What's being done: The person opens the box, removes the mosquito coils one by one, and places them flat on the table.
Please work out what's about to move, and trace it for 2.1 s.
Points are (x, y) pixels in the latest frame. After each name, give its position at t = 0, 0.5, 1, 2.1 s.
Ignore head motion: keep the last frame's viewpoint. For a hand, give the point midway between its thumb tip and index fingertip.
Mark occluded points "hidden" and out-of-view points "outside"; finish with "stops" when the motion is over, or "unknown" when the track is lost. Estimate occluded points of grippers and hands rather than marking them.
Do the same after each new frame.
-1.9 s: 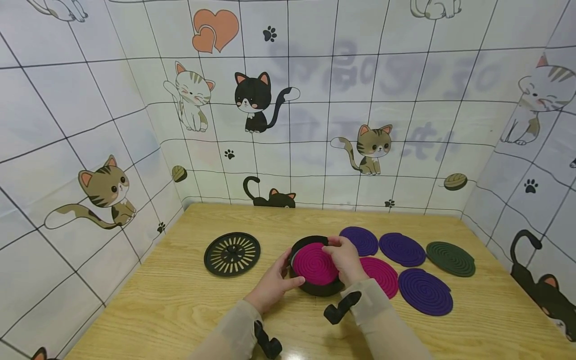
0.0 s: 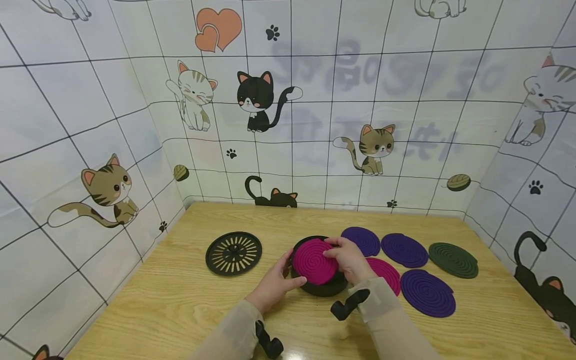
pink mosquito coil: (316, 262) (316, 261) (316, 260) (346, 252)
right hand: (328, 247) (327, 248) (328, 248) (361, 241)

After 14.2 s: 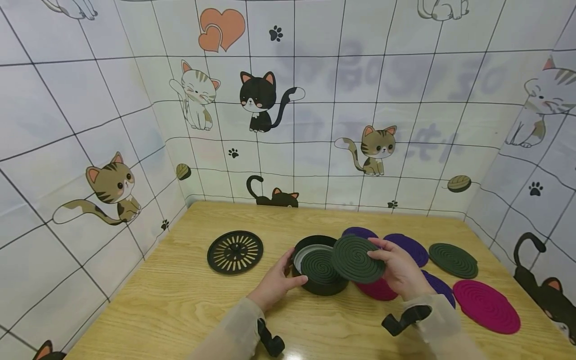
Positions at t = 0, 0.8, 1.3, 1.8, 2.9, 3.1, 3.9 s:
dark green mosquito coil: (358, 259) (389, 301) (394, 322) hidden (393, 342) stops
right hand: (371, 244) (395, 283) (396, 303) unknown

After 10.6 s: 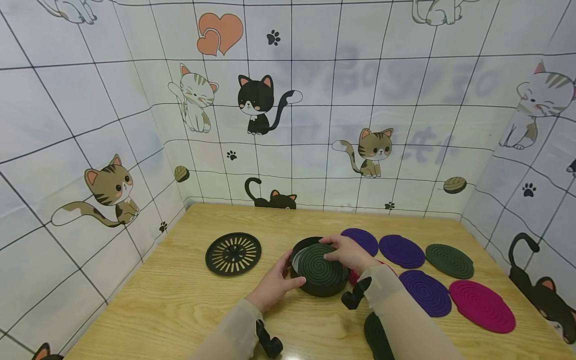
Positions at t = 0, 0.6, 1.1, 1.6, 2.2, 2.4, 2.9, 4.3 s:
dark green mosquito coil: (320, 264) (320, 264) (321, 263) (321, 263) (322, 258) (327, 253) (360, 259) (456, 335)
right hand: (325, 250) (325, 252) (326, 250) (326, 250) (331, 242) (339, 239) (371, 245) (460, 315)

